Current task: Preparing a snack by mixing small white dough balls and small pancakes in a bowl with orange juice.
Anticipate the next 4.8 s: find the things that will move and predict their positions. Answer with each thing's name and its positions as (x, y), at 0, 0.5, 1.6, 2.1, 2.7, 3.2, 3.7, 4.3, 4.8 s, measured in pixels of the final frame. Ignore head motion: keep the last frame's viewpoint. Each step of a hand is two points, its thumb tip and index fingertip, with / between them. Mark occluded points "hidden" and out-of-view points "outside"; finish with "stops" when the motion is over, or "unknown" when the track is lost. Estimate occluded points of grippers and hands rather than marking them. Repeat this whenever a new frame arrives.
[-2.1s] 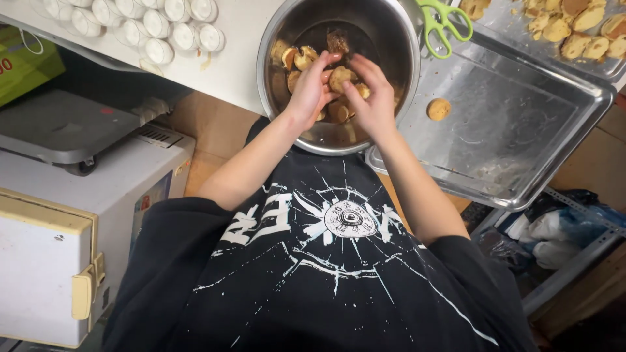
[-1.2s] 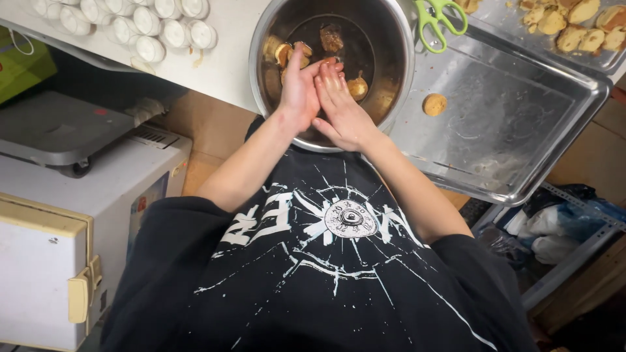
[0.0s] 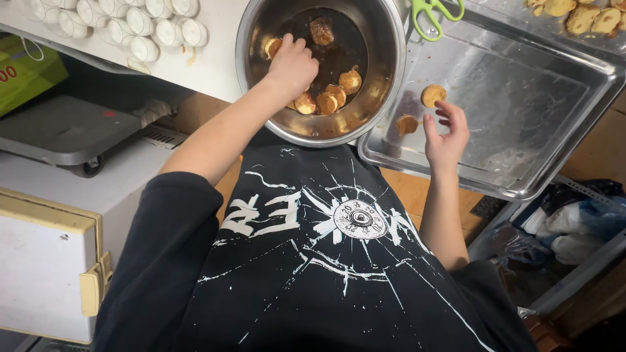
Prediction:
smooth round yellow pancake: (320, 73) (338, 69) (323, 74) (322, 74) (322, 74) (336, 77) (334, 77) hidden hidden
left hand: (300, 75)/(306, 67) (340, 79)/(339, 59) (306, 40)/(341, 45) (305, 28)/(344, 46) (297, 29)/(323, 23) (335, 73)/(340, 69) (318, 49)/(346, 53) (299, 40)/(350, 53) (287, 39)/(339, 53)
right hand: (426, 116)/(437, 103) (367, 95)/(372, 75) (327, 101)/(328, 66) (316, 114)/(324, 65) (342, 77)/(343, 54) (343, 77)/(344, 73) (345, 75)/(345, 71) (310, 123)/(327, 62) (311, 116)/(317, 60)

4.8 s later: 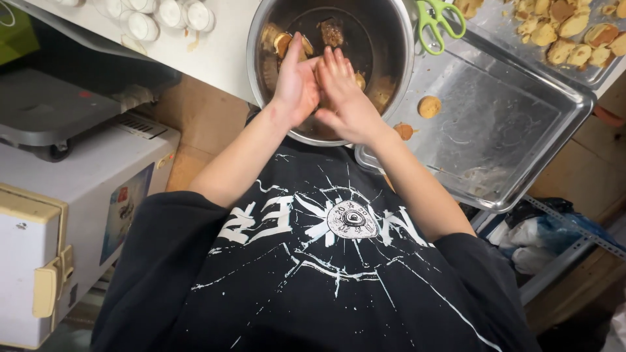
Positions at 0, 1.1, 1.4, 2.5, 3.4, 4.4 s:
smooth round yellow pancake: hidden (390, 92) (413, 103) (400, 99) stops
left hand: (295, 37)/(345, 55) (305, 58)/(300, 20) (311, 59)/(298, 18) (311, 39)/(330, 43) (294, 28)/(337, 42) (302, 44)/(333, 51)
right hand: (314, 118)/(324, 61) (397, 94)/(404, 80) (419, 100)/(423, 90) (312, 98)/(327, 43) (308, 110)/(325, 46) (314, 102)/(321, 56)

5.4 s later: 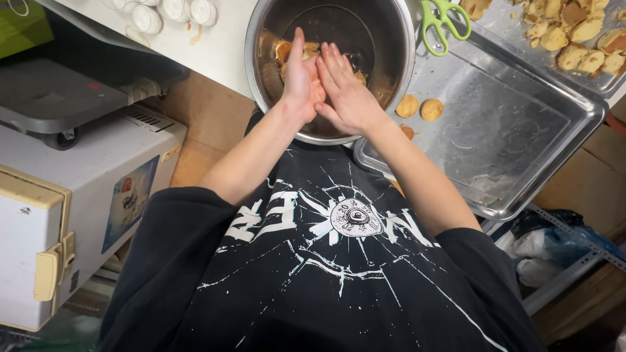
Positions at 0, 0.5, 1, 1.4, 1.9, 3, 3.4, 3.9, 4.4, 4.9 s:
rough-edged soaked pancake: hidden hidden (340, 76) (376, 102) (457, 132) (467, 127) stops
oval golden pancake: hidden hidden hidden hidden hidden hidden (337, 72) (333, 66) (329, 60) (325, 53)
left hand: (296, 33)/(343, 51) (310, 35)/(340, 51) (315, 31)/(345, 39) (348, 56)/(371, 77) (298, 107)/(302, 91) (324, 75)/(331, 48) (341, 72)/(339, 60) (298, 44)/(341, 61) (311, 42)/(343, 55) (301, 42)/(331, 52)
right hand: (313, 106)/(321, 57) (315, 129)/(325, 57) (357, 73)/(363, 44) (382, 107)/(384, 97) (464, 130)/(474, 124) (465, 122)/(467, 114) (355, 113)/(364, 84) (303, 121)/(319, 66) (306, 118)/(325, 60) (331, 80)/(332, 61)

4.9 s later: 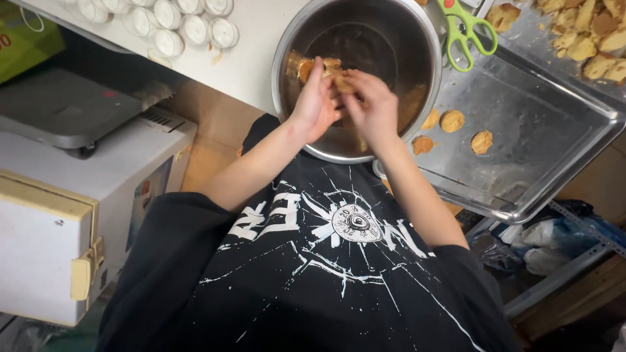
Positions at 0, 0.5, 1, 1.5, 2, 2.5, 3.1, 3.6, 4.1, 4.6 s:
oval golden pancake: (343, 84) (352, 90) (362, 97) (372, 104) (475, 117) (501, 109) stops
cracked pale pancake: (331, 66) (331, 66) (331, 66) (331, 66) (331, 66) (334, 84) (375, 105) (370, 93) (364, 94) (357, 94)
left hand: (318, 62)/(347, 69) (302, 57)/(349, 71) (310, 63)/(335, 70) (349, 76)/(352, 54) (329, 87)/(329, 58) (322, 93)/(327, 68) (357, 86)/(372, 86) (353, 80)/(366, 73) (338, 65)/(366, 73) (343, 65)/(366, 72)
right hand: (347, 98)/(348, 80) (316, 140)/(329, 82) (313, 147)/(323, 80) (361, 104)/(368, 79) (474, 109)/(477, 107) (492, 123)/(508, 115) (375, 102)/(376, 90) (363, 93)/(376, 83) (326, 121)/(350, 75) (379, 103)/(398, 73)

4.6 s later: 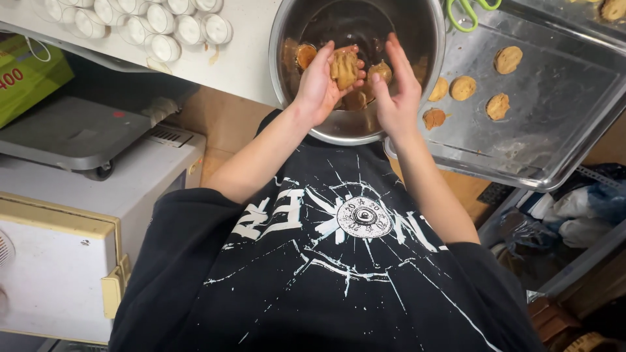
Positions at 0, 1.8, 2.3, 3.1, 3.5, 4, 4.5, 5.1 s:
left hand: (330, 44)/(356, 48) (324, 80)/(334, 60) (329, 94)/(331, 82) (316, 45)/(351, 47) (312, 35)/(349, 48) (324, 39)/(349, 38) (309, 44)/(352, 52) (303, 40)/(349, 59)

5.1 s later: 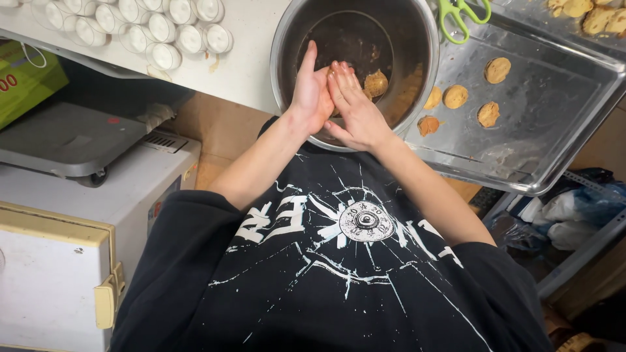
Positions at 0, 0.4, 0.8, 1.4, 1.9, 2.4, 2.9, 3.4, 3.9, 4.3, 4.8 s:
round textured tan pancake: (345, 82) (343, 81) (362, 84) (448, 54) (452, 50) stops
orange-brown pancake: hidden hidden hidden (307, 80) (333, 60) hidden hidden hidden (331, 68) hidden hidden
left hand: (308, 44)/(352, 63) (326, 44)/(352, 51) (328, 42)/(343, 40) (296, 77)/(302, 62) (328, 69)/(324, 60) (327, 48)/(349, 49) (308, 42)/(346, 52) (300, 41)/(341, 50) (293, 39)/(314, 43) (290, 36)/(339, 44) (293, 32)/(340, 41)
right hand: (324, 123)/(331, 72) (346, 97)/(350, 61) (359, 90)/(364, 82) (460, 58)/(480, 38) (430, 67)/(440, 49) (320, 103)/(337, 49) (309, 115)/(327, 57) (307, 113)/(323, 55) (340, 84)/(355, 41) (310, 113)/(323, 57) (309, 116)/(325, 55)

